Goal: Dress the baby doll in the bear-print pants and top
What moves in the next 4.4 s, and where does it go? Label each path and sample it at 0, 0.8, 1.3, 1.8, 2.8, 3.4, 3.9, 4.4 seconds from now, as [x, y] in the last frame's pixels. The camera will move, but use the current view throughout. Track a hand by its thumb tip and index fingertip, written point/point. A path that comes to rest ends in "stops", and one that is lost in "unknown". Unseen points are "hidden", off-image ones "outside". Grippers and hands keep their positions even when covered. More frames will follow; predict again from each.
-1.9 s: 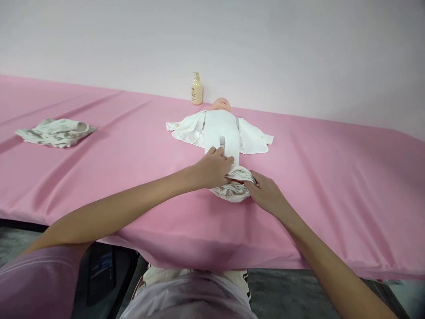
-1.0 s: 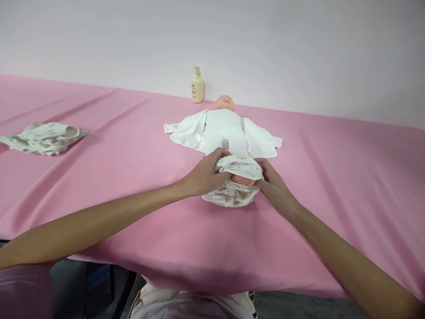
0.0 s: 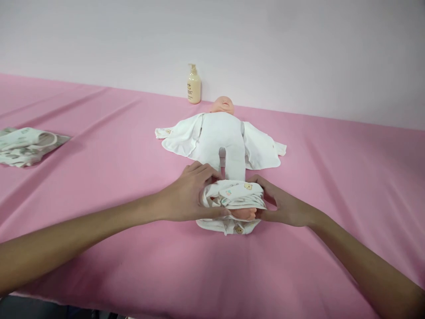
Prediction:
bear-print baby pants: [230, 204] [228, 201] [223, 196] [220, 188] [222, 194] [220, 194] [221, 193] [212, 191]
baby doll in open top: [223, 146] [220, 145] [221, 144] [220, 137] [220, 142] [220, 142] [219, 142] [217, 141]
left hand: [228, 213]/[222, 186] [208, 180]/[212, 184] [200, 161]/[200, 174] [212, 160]/[209, 156] [207, 162]/[212, 176] [200, 159]/[198, 168] [204, 166]/[194, 173] [199, 152]/[193, 165]
right hand: [251, 212]/[245, 193] [247, 171]/[246, 173] [243, 171]/[234, 171] [221, 152]/[220, 144] [229, 164]/[236, 168] [228, 162]/[232, 167] [234, 159]/[229, 164] [233, 161]/[237, 165]

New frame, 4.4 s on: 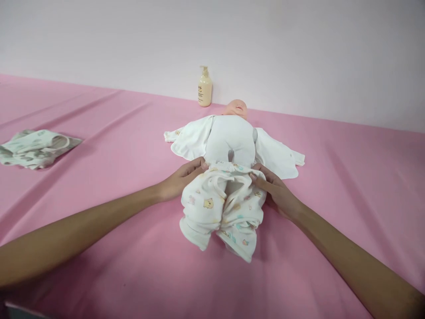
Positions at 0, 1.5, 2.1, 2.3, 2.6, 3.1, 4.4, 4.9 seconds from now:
bear-print baby pants: [224, 206] [230, 198] [230, 198] [232, 201] [233, 201] [235, 206] [237, 199] [237, 199]
baby doll in open top: [230, 151] [234, 148] [232, 149] [233, 150] [236, 151] [237, 154] stops
left hand: [210, 163]/[203, 176] [217, 149]/[215, 153] [218, 148]/[212, 155] [218, 153]/[210, 159] [219, 148]/[213, 159] [221, 156]/[213, 160] [232, 132]/[219, 139] [215, 146]/[213, 151]
right hand: [248, 174]/[251, 178] [239, 155]/[251, 167] [242, 154]/[257, 165] [254, 159]/[262, 172] [262, 153]/[253, 157] [260, 155]/[265, 167] [250, 131]/[255, 144] [258, 144]/[262, 156]

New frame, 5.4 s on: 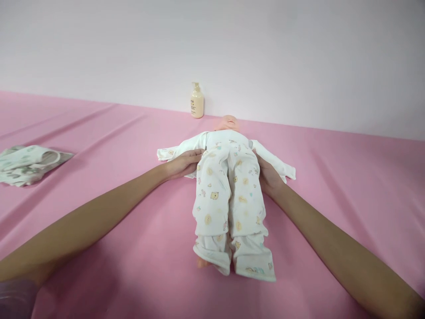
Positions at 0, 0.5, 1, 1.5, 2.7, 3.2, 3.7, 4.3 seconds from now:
bear-print baby pants: [230, 206] [229, 208] [232, 212] [232, 211] [234, 212] [232, 190] [229, 180] [230, 181]
left hand: [207, 155]/[209, 158] [207, 155]/[213, 153] [206, 155]/[203, 159] [210, 144]/[206, 147] [200, 174]/[205, 166] [205, 171]/[207, 161] [200, 166]/[200, 160] [207, 158]/[203, 149]
right hand: [249, 149]/[240, 158] [250, 152]/[243, 156] [250, 152]/[251, 159] [239, 137]/[241, 142] [247, 181]/[244, 173] [241, 171]/[241, 166] unknown

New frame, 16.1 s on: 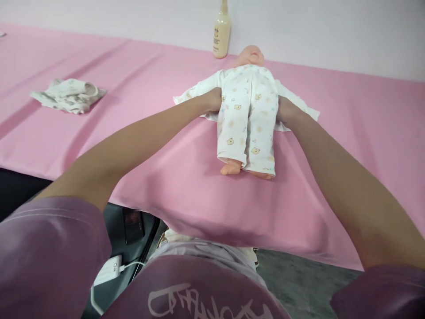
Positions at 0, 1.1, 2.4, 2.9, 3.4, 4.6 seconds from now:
bear-print baby pants: [248, 120] [249, 123] [245, 124] [245, 125] [245, 133] [246, 140]
baby doll in open top: [249, 100] [249, 102] [248, 105] [249, 107] [249, 112] [248, 124]
left hand: [238, 109]/[225, 108] [236, 92]/[235, 77] unknown
right hand: [260, 108]/[261, 107] [260, 96]/[268, 81] [261, 133]/[265, 133] [263, 138]/[274, 136] [271, 144]/[271, 146] [273, 194]/[276, 186]

